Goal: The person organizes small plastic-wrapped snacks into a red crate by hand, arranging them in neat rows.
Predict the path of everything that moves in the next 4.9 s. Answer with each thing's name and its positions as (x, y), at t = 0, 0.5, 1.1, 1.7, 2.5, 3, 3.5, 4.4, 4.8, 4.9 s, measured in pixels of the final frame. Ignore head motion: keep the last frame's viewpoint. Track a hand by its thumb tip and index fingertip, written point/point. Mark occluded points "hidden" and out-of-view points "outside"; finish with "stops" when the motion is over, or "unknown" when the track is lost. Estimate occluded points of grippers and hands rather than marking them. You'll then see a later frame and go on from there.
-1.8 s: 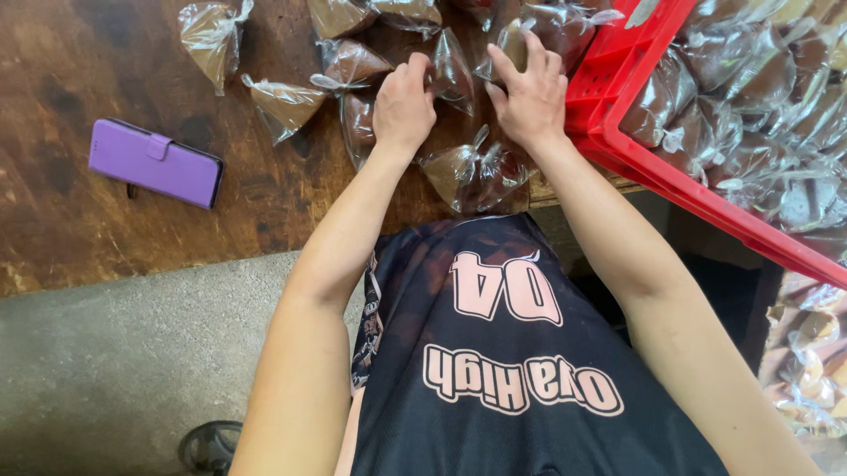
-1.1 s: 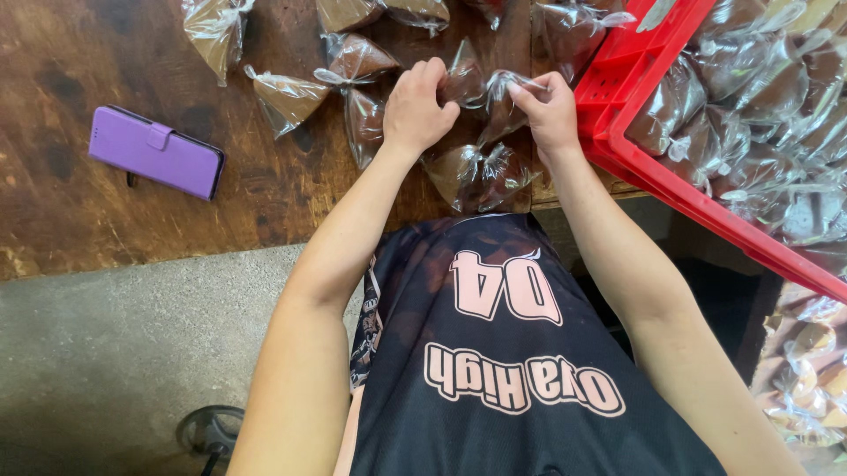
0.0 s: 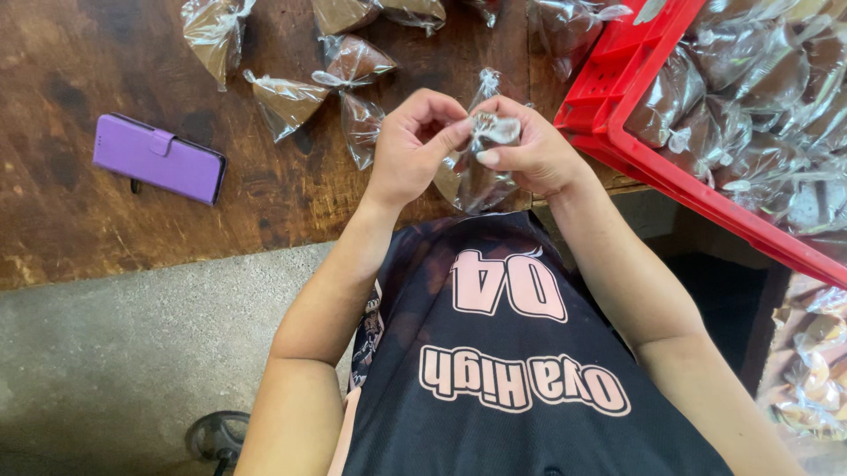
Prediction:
knotted clear bag of brown snack: (494, 132) (500, 150) (501, 175) (515, 130) (497, 162) (472, 160) (491, 148) (484, 159) (496, 137) (489, 134)
left hand: (468, 126)/(462, 111) (479, 157)/(475, 152) (469, 167)/(467, 173) (512, 160)/(503, 111) (492, 167)/(487, 150) (444, 95)/(451, 105) (478, 132)/(484, 130) (468, 132)/(474, 132) (472, 133)/(475, 128) (480, 139)/(477, 121)
right hand: (489, 153)/(476, 118) (482, 173)/(494, 132) (500, 195)/(511, 144) (511, 111)/(521, 118) (495, 150)/(498, 135) (497, 139)/(507, 129) (520, 134)/(517, 110) (494, 134)/(503, 125) (529, 108)/(529, 106) (521, 115)/(525, 111)

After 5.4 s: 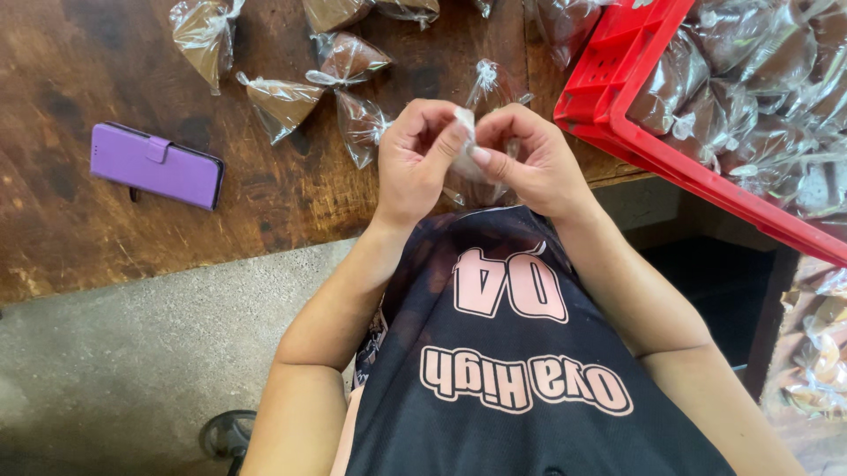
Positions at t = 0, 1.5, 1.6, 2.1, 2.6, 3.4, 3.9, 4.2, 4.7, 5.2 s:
knotted clear bag of brown snack: (467, 152) (472, 146) (474, 145) (491, 160) (511, 116) (506, 179) (490, 159) (484, 153) (483, 159) (475, 162)
left hand: (461, 126)/(459, 113) (471, 125)/(472, 129) (469, 127)/(472, 122) (506, 175)/(498, 164) (477, 126)/(463, 133) (487, 134)/(484, 149) (489, 117)/(487, 111) (483, 136)/(495, 65) (486, 159)/(480, 143) (448, 149)/(424, 115)
right hand: (477, 158)/(476, 135) (511, 152)/(517, 138) (521, 143)/(526, 139) (517, 181)/(524, 159) (545, 138)/(574, 120) (528, 135)/(523, 135) (532, 136)/(528, 132) (475, 110)/(483, 107) (480, 137)/(485, 131) (520, 126)/(518, 141)

